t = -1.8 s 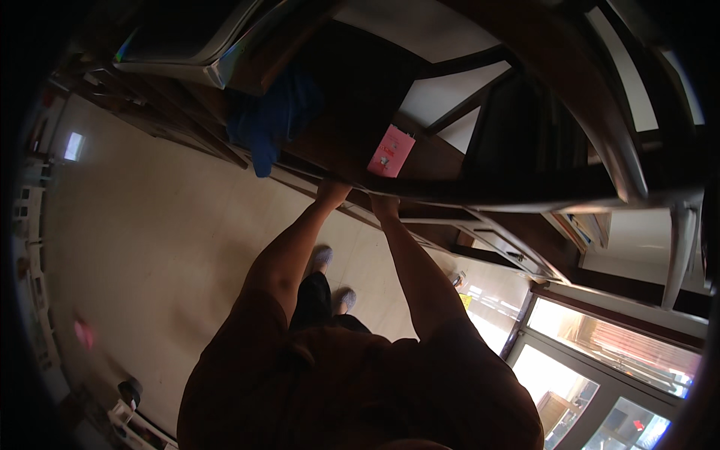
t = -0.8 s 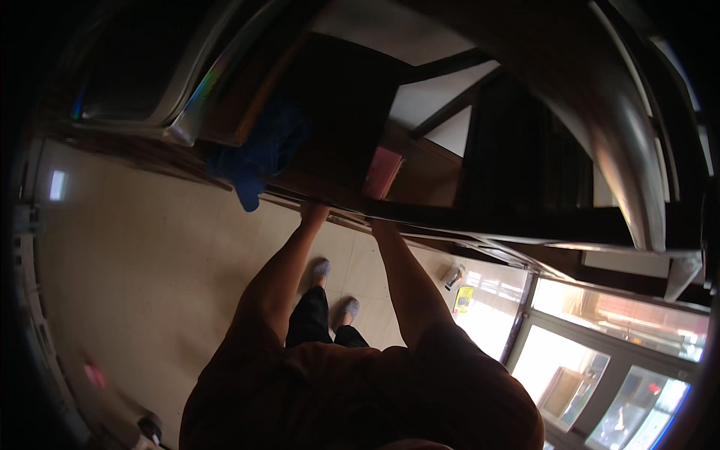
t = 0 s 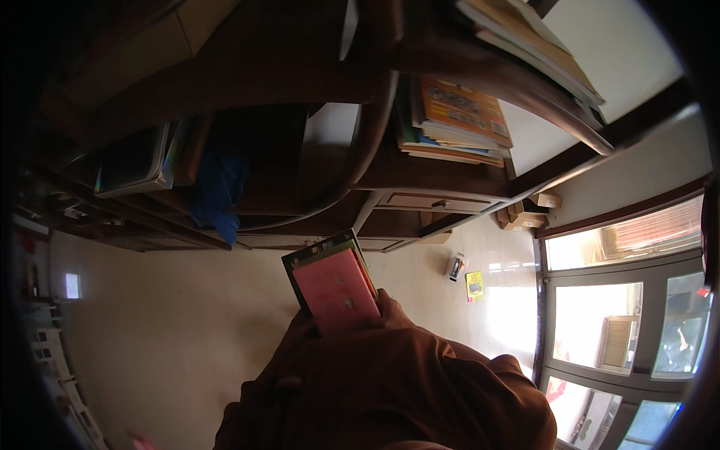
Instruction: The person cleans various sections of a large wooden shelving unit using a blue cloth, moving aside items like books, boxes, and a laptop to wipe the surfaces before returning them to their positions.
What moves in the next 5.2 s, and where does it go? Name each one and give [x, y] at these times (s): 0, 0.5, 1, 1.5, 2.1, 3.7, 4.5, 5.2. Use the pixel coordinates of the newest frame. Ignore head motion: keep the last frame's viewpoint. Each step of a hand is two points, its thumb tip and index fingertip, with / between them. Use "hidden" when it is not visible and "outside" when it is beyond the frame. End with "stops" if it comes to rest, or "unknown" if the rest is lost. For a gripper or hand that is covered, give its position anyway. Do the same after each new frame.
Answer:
stack of books with pink cover: [334, 288] [463, 307] [509, 145] [478, 102] [475, 105] [489, 112] stops
cardboard box with red certificates on top: [146, 51] [146, 51] [146, 51] [146, 51] [146, 51] [123, 41] [95, 83] [112, 94]
left hand: [320, 312]/[322, 303] [379, 298]/[370, 270] [443, 93]/[422, 90] [477, 105]/[425, 57] [440, 169]/[434, 113] [174, 97]/[133, 51] [146, 154]/[78, 107] [86, 191]/[67, 127]
right hand: [363, 320]/[373, 300] [448, 313]/[457, 270] [528, 135]/[511, 130] [484, 90]/[482, 83] [491, 101]/[497, 91] outside [70, 175]/[54, 174] [173, 115]/outside

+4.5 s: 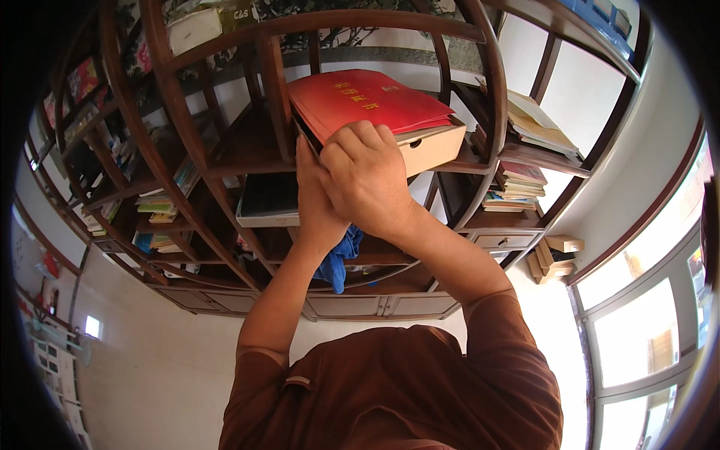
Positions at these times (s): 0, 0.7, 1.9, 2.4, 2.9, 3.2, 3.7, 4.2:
cardboard box with red certificates on top: [377, 126] [377, 139] [465, 277] [593, 282] [598, 136] [535, 110] [525, 104] [531, 113]
left hand: [371, 185]/[305, 131] [343, 187]/[298, 140] [429, 409]/[443, 411] [548, 382]/[571, 363] [588, 156]/[602, 97] [533, 110]/[516, 68] [538, 178]/[532, 126] [347, 228]/[346, 208]
right hand: [329, 171]/[334, 160] [431, 164]/[459, 122] [567, 338]/[547, 280] [629, 358]/[630, 306] [652, 183]/[631, 151] [587, 112]/[573, 106] [578, 123]/[585, 113] [503, 237]/[507, 222]

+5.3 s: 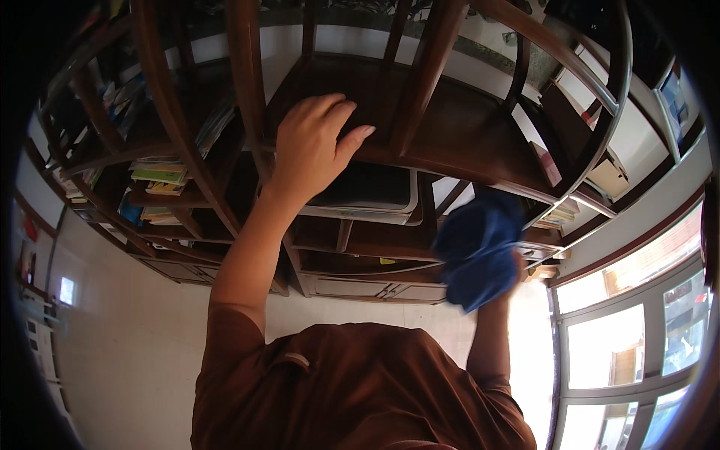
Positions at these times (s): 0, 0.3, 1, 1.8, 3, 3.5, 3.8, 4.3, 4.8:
blue cloth: [478, 250] [513, 147] [323, 71] [374, 71] [513, 144] [460, 144] [448, 160] [517, 183] [408, 212]
left hand: [365, 127]/[352, 107] [370, 125]/[347, 115] [372, 129]/[347, 125] [353, 122]/[332, 124] [352, 119]/[328, 126] [345, 118]/[336, 119] [334, 119]/[326, 118] [340, 121]/[328, 116] [427, 284]/[412, 209]
right hand: [513, 252]/[500, 227] [510, 143]/[527, 117] [306, 84]/[300, 48] [370, 79]/[372, 59] [519, 147]/[523, 135] [469, 175]/[466, 148] [459, 171]/[462, 141] [526, 160]/[536, 155] [423, 251]/[414, 203]

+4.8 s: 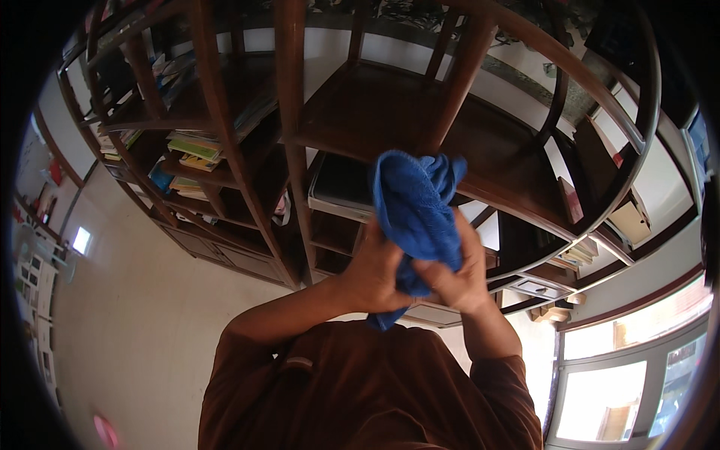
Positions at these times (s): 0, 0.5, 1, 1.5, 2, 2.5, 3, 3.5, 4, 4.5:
blue cloth: [414, 219] [344, 125] [353, 94] [395, 76] [421, 118] [347, 194] [329, 240] [340, 241] stops
dark Dell laptop: [343, 182] [343, 182] [343, 182] [343, 182] [343, 182] [343, 182] [343, 182] [343, 182] [343, 182] [376, 189]
left hand: [427, 297]/[421, 219] [342, 153]/[332, 111] [354, 82]/[360, 74] [386, 77]/[384, 61] [397, 119]/[407, 102] [324, 228]/[328, 202] [332, 231]/[325, 216] [327, 225]/[311, 196] [336, 223]/[302, 187] [335, 223]/[302, 187]
right hand: [424, 261]/[423, 213] [494, 196]/[502, 174] [512, 225]/[516, 185] [511, 222]/[522, 189] [518, 219]/[524, 189] [518, 211]/[526, 188] [523, 209]/[530, 185] [417, 248]/[444, 215] [418, 220]/[433, 201] [425, 183]/[423, 175]

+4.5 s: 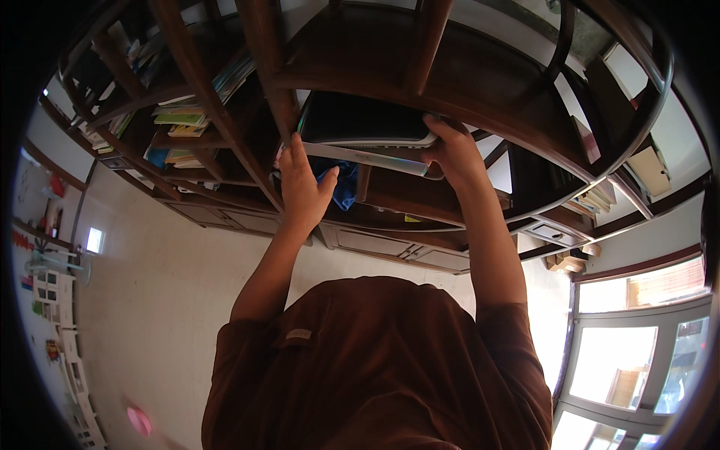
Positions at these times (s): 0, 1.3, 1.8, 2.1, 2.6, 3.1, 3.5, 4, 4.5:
dark Dell laptop: [366, 119] [401, 153] [421, 196] [436, 221] [486, 264] [533, 284] [537, 215] [513, 125] [513, 93]
left hand: [334, 167]/[295, 133] [317, 158]/[309, 138] [364, 209]/[350, 159] [363, 217]/[367, 181] [426, 273]/[442, 229] [490, 340]/[514, 281] [481, 175]/[493, 170] [479, 195]/[453, 104] [470, 128]/[443, 79]
right hand: [427, 117]/[425, 110] [478, 177]/[472, 153] [500, 246]/[491, 207] [520, 275]/[506, 235] [569, 321]/[552, 280] [595, 346]/[586, 307] [607, 290]/[600, 251] [592, 178]/[577, 166] [571, 169]/[591, 160]

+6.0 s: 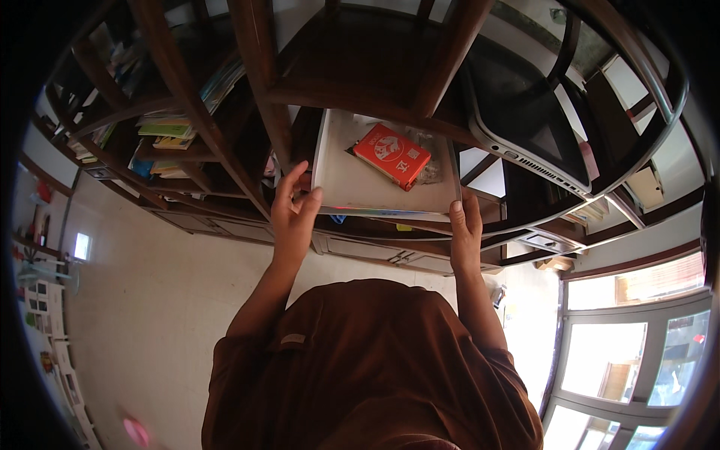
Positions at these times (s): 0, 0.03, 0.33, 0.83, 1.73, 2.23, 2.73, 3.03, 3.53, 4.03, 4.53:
shallow iridescent box holding small items: [386, 161] [385, 162] [385, 173] [387, 245] [502, 401] [577, 266] [572, 145] [544, 109] [528, 94] stops
left hand: [322, 192]/[308, 163] [320, 188]/[308, 160] [310, 197]/[313, 163] [301, 304]/[297, 244] outside/[324, 393] [538, 287]/[533, 214] [546, 158]/[520, 123] [491, 95]/[472, 79] [348, 141]/[360, 116] unknown
right hand: [452, 199]/[456, 181] [452, 199]/[457, 181] [450, 222]/[455, 198] [467, 291]/[444, 248] [565, 414]/[542, 332] [632, 290]/[603, 257] [604, 207]/[593, 189] [588, 175]/[590, 164] [526, 241]/[545, 237] unknown

